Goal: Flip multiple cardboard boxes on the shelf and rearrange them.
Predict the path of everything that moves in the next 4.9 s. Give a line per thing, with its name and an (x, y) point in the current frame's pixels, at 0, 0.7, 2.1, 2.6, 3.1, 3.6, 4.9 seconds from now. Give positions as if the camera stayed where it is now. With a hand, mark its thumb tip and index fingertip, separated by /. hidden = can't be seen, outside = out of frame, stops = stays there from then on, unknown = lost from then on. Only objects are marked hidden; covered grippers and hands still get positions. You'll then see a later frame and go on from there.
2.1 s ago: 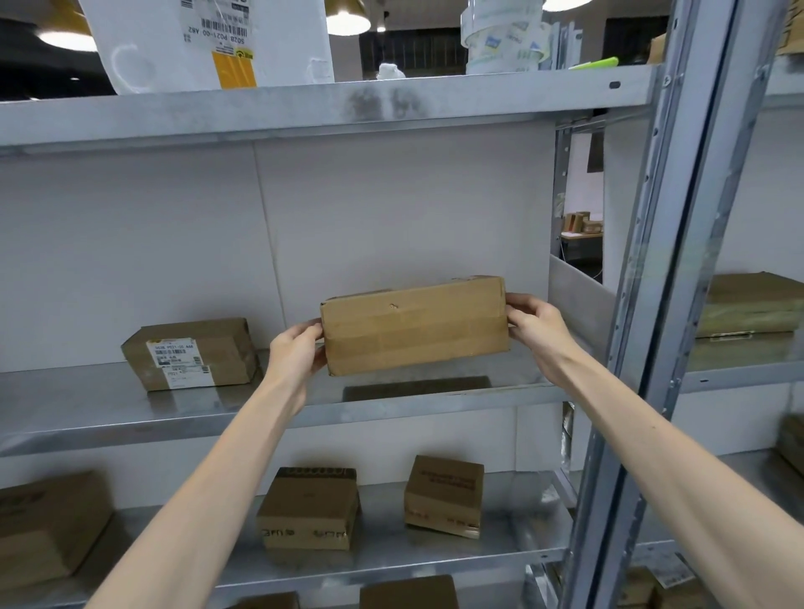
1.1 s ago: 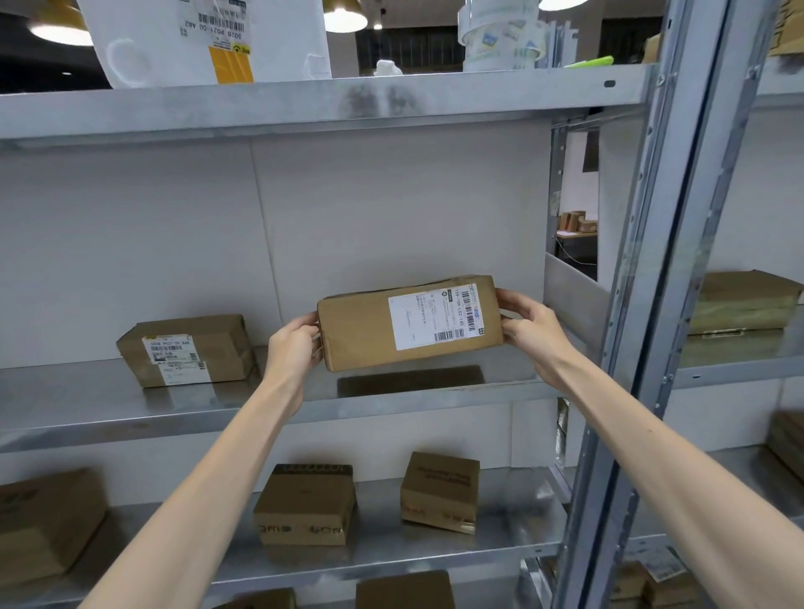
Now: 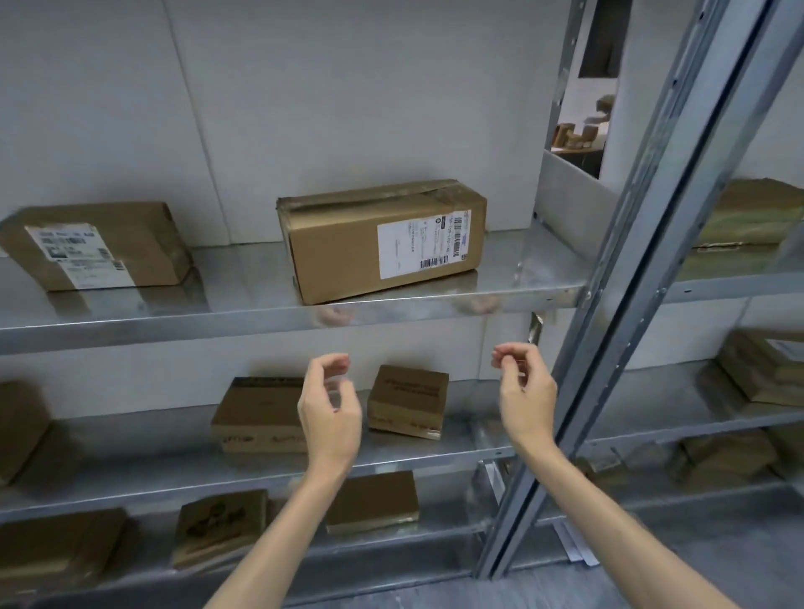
small cardboard box with red print: (408, 401) (408, 401) (405, 438) (394, 454) (399, 423) (396, 405) (403, 403)
left hand: (345, 378)/(348, 357) (368, 385)/(368, 385) (327, 449)/(337, 425) (311, 465)/(321, 431) (305, 435)/(319, 411) (305, 417)/(313, 386) (319, 402)/(333, 373)
right hand: (505, 357)/(494, 350) (457, 382)/(459, 384) (480, 454)/(466, 419) (489, 434)/(459, 411) (494, 418)/(469, 406) (478, 404)/(468, 375) (484, 384)/(471, 362)

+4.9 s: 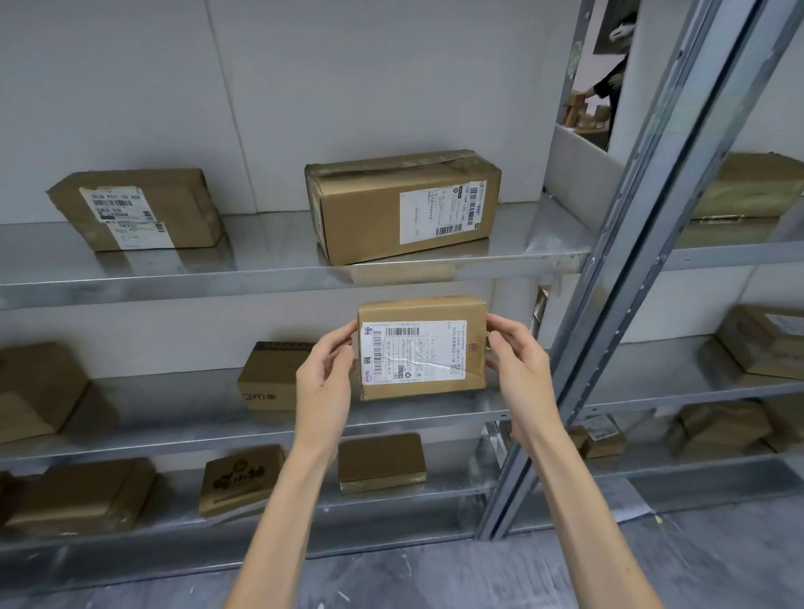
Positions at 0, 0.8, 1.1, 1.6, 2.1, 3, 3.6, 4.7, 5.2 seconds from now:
small cardboard box with red print: (422, 347) (414, 358) (411, 370) (426, 373) stops
small patterned cardboard box with dark tape: (274, 375) (274, 375) (274, 375) (274, 375) (274, 375) (292, 367) (314, 360) stops
left hand: (347, 347)/(359, 322) (382, 364)/(378, 359) (383, 374)/(378, 366) (324, 351)/(315, 338) (241, 354)/(235, 354) (229, 368)/(243, 353) (238, 354)/(254, 350) (229, 372)/(244, 353) (234, 370)/(238, 357)
right hand: (494, 335)/(482, 315) (450, 342)/(452, 337) (443, 355)/(446, 351) (410, 343)/(418, 321) (339, 356)/(346, 352) (336, 351)/(332, 339) (370, 352)/(364, 330) (371, 351)/(366, 327) (371, 360)/(367, 330)

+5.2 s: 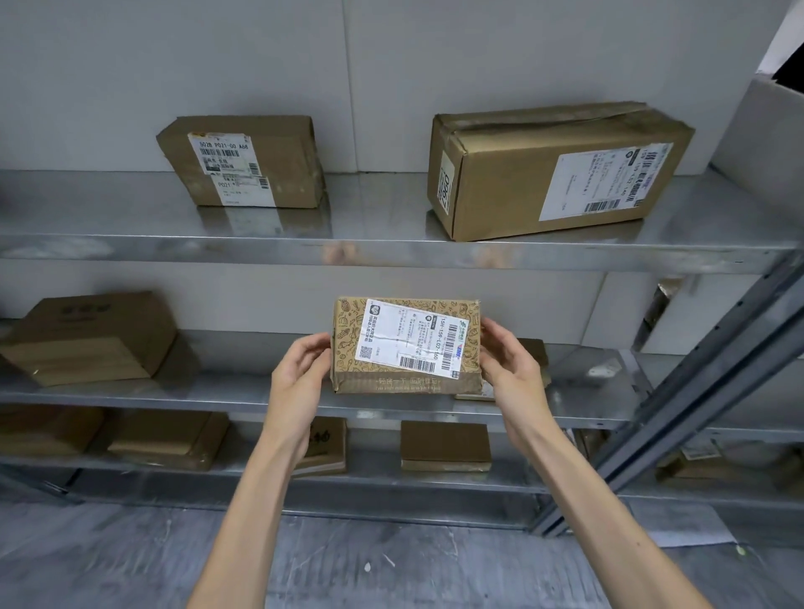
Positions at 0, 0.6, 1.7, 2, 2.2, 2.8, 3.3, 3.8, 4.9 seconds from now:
small patterned cardboard box with dark tape: (406, 345) (373, 342) (383, 360) (400, 359) stops
FuLuWa cardboard box with handwritten label: (90, 337) (90, 337) (90, 337) (90, 337) (90, 337) (90, 337) (90, 337) (90, 337) (41, 329)
left hand: (333, 349)/(335, 335) (299, 352)/(309, 329) (318, 377)/(314, 351) (246, 376)/(245, 343) (153, 371)/(152, 338) outside outside outside (5, 343)/(26, 337)
right hand: (479, 353)/(477, 319) (429, 345)/(422, 329) (407, 358)/(415, 349) (353, 343)/(370, 330) (278, 332)/(296, 316) (103, 333)/(134, 316) (111, 330)/(133, 320) (152, 326)/(164, 322) (146, 342)/(133, 328)

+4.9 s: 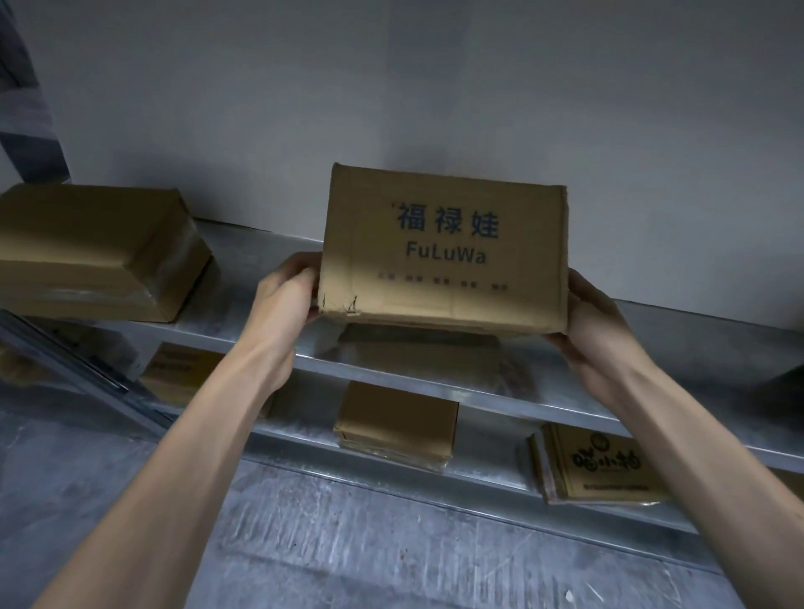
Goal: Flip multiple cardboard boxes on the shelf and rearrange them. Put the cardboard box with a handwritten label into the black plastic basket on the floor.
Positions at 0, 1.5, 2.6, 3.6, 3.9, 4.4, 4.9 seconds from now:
FuLuWa cardboard box with handwritten label: (443, 251) (453, 310) (451, 297) outside hidden hidden hidden
left hand: (316, 267)/(341, 259) (330, 277)/(351, 266) (321, 283)/(341, 256) (697, 131)/(700, 148) unknown
right hand: (550, 302)/(524, 270) (573, 305)/(556, 278) (577, 304)/(564, 265) outside unknown

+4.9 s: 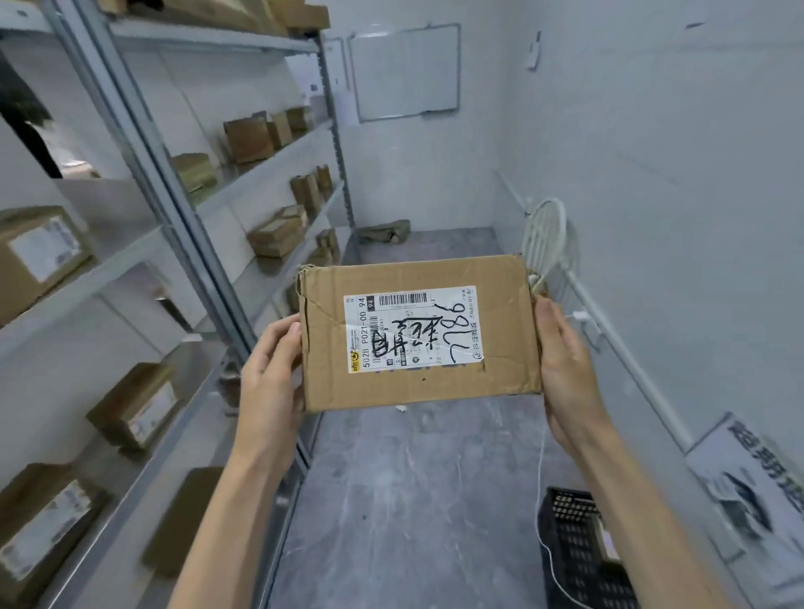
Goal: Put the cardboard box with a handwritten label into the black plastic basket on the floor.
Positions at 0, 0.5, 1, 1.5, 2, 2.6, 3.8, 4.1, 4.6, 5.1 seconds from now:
FuLuWa cardboard box with handwritten label: (418, 331) (645, 338) (678, 360) (692, 444) (659, 519) (624, 542) (612, 582) (605, 578) stops
left hand: (298, 324)/(318, 319) (543, 306)/(561, 306) (620, 317)/(634, 322) (659, 387)/(670, 396) (606, 486)/(614, 494) (587, 529)/(588, 536) (588, 561)/(593, 568) (590, 562)/(592, 571) (583, 563)/(581, 569) (613, 525)/(605, 517)
right hand: (540, 301)/(510, 290) (778, 355)/(747, 346) (779, 418)/(765, 407) (761, 517)/(751, 508) (735, 548)/(722, 543) (667, 534)/(669, 537) (653, 583)/(654, 585) (642, 577)/(637, 583) (634, 577)/(637, 581) (637, 548)/(658, 555)

